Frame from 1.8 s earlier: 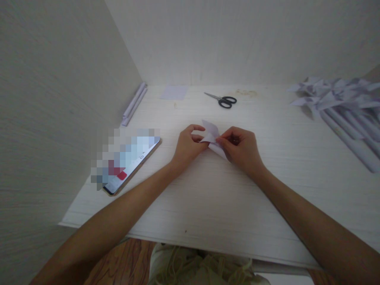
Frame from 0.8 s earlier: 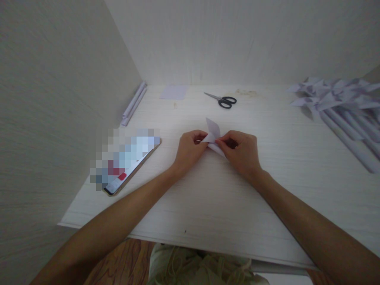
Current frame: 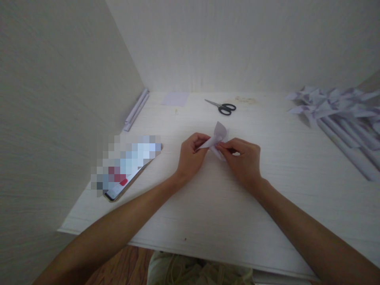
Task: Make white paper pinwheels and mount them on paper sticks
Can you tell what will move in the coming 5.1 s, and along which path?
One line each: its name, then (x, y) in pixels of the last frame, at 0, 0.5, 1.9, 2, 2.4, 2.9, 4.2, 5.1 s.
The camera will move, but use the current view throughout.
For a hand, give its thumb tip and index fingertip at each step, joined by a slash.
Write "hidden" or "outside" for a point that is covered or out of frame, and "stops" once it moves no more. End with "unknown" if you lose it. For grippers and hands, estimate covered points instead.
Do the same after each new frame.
white paper pinwheel head: (217, 142) (216, 149) (227, 140) (227, 140) (226, 142) (229, 142) (215, 144) (217, 145)
left hand: (211, 145)/(212, 140) (210, 155)/(225, 139) (209, 155)/(228, 139) (211, 156)/(228, 139) (213, 159)/(226, 139) (214, 158)/(228, 143) (208, 146)/(216, 144) (210, 152)/(216, 149)
right hand: (219, 147)/(219, 151) (224, 144)/(221, 144) (227, 141)/(226, 140) (228, 142)/(226, 141) (226, 142)/(228, 145) (231, 144)/(230, 148) (226, 148)/(215, 145) (227, 150)/(224, 151)

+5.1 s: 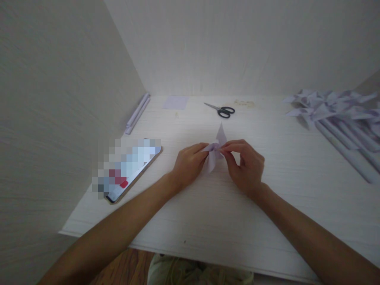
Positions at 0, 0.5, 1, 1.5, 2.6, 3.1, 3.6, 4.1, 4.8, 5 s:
white paper pinwheel head: (216, 148) (213, 145) (215, 148) (213, 148) (221, 157) (221, 162) (223, 161) (224, 158) stops
left hand: (209, 155)/(215, 151) (207, 152)/(210, 155) (210, 154)/(215, 153) (210, 153)/(213, 155) (213, 163)/(212, 166) (215, 169)/(212, 170) (215, 166)/(213, 166) (216, 160)/(213, 161) (214, 160)/(212, 158) (214, 155)/(209, 156)
right hand: (226, 152)/(222, 153) (222, 150)/(219, 150) (221, 150)/(217, 152) (221, 149)/(219, 148) (227, 165)/(221, 159) (222, 168)/(221, 162) (223, 171)/(222, 161) (222, 168)/(221, 161) (221, 167)/(221, 162) (224, 166)/(223, 160)

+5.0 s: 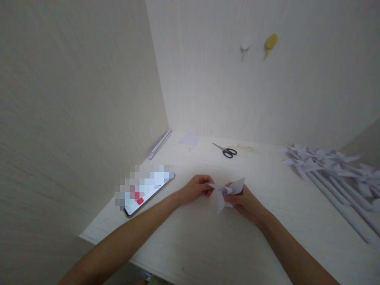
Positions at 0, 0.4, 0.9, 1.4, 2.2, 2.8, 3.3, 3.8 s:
white paper pinwheel head: (226, 192) (230, 189) (230, 184) (226, 184) (224, 184) (245, 173) (239, 174) (237, 176)
rolled white paper stick: hidden hidden hidden hidden (169, 133) (217, 192) (209, 204) (207, 210)
left hand: (216, 187)/(212, 187) (214, 180)/(207, 189) (219, 180)/(209, 189) (170, 137)/(169, 138) (172, 137)/(171, 136) (224, 185)/(227, 177) (219, 172)/(224, 182) (219, 177)/(223, 173)
right hand: (224, 198)/(224, 193) (226, 195)/(226, 189) (226, 189)/(224, 184) (225, 189)/(223, 184) (224, 190)/(222, 185) (244, 178)/(243, 176) (238, 178)/(239, 176) (236, 178)/(235, 176)

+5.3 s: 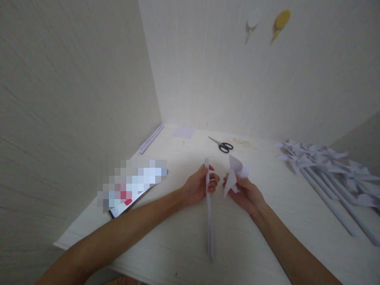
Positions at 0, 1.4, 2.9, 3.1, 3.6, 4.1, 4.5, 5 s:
rolled white paper stick: (210, 208) (203, 209) (207, 215) (208, 220) (205, 218) (203, 215) (203, 216) (199, 216)
left hand: (210, 166)/(213, 170) (217, 172)/(215, 175) (219, 176)/(223, 173) (221, 178)/(225, 173) stops

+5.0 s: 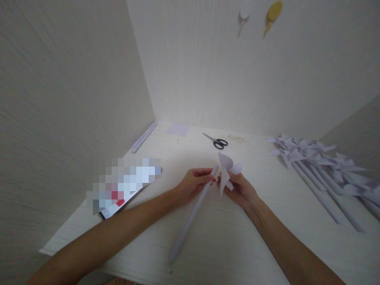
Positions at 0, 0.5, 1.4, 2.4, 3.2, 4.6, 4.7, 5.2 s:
white paper pinwheel head: (227, 171) (226, 172) (224, 173) (223, 173) (221, 172) (219, 170) (219, 170) (221, 173)
rolled white paper stick: (194, 213) (194, 217) (194, 219) (194, 217) (196, 218) (195, 218) (195, 218) (196, 224)
left hand: (216, 177)/(218, 170) (216, 178)/(219, 172) (216, 180)/(219, 173) (216, 178)/(218, 171) (216, 180)/(219, 172) (218, 181)/(215, 179) stops
right hand: (227, 173)/(226, 169) (227, 174)/(225, 171) (224, 173)/(223, 171) (223, 174)/(222, 172) (222, 173)/(220, 173) stops

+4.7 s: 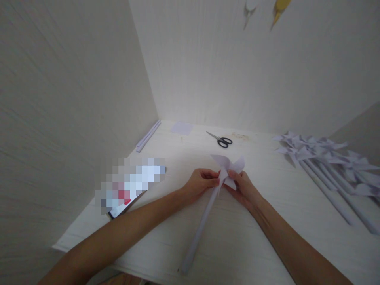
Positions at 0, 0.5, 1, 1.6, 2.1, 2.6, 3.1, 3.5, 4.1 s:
white paper pinwheel head: (227, 170) (227, 171) (223, 168) (207, 162) (307, 153) (355, 175) (357, 181) (349, 181) (351, 183)
rolled white paper stick: (204, 219) (203, 222) (203, 227) (226, 194) (342, 193) outside outside outside (379, 216)
left hand: (223, 180)/(221, 179) (224, 182)/(221, 179) (221, 179)/(220, 176) (213, 172)/(213, 169) (216, 175)/(217, 167) (216, 175)/(217, 169) (218, 176)/(218, 170) (219, 175)/(216, 173) (219, 177)/(211, 179)
right hand: (226, 172)/(225, 173) (225, 172)/(226, 173) (239, 169)/(226, 167) (230, 206)/(232, 205) (342, 208)/(353, 210) outside outside (371, 222)/outside (218, 164)/(216, 162)

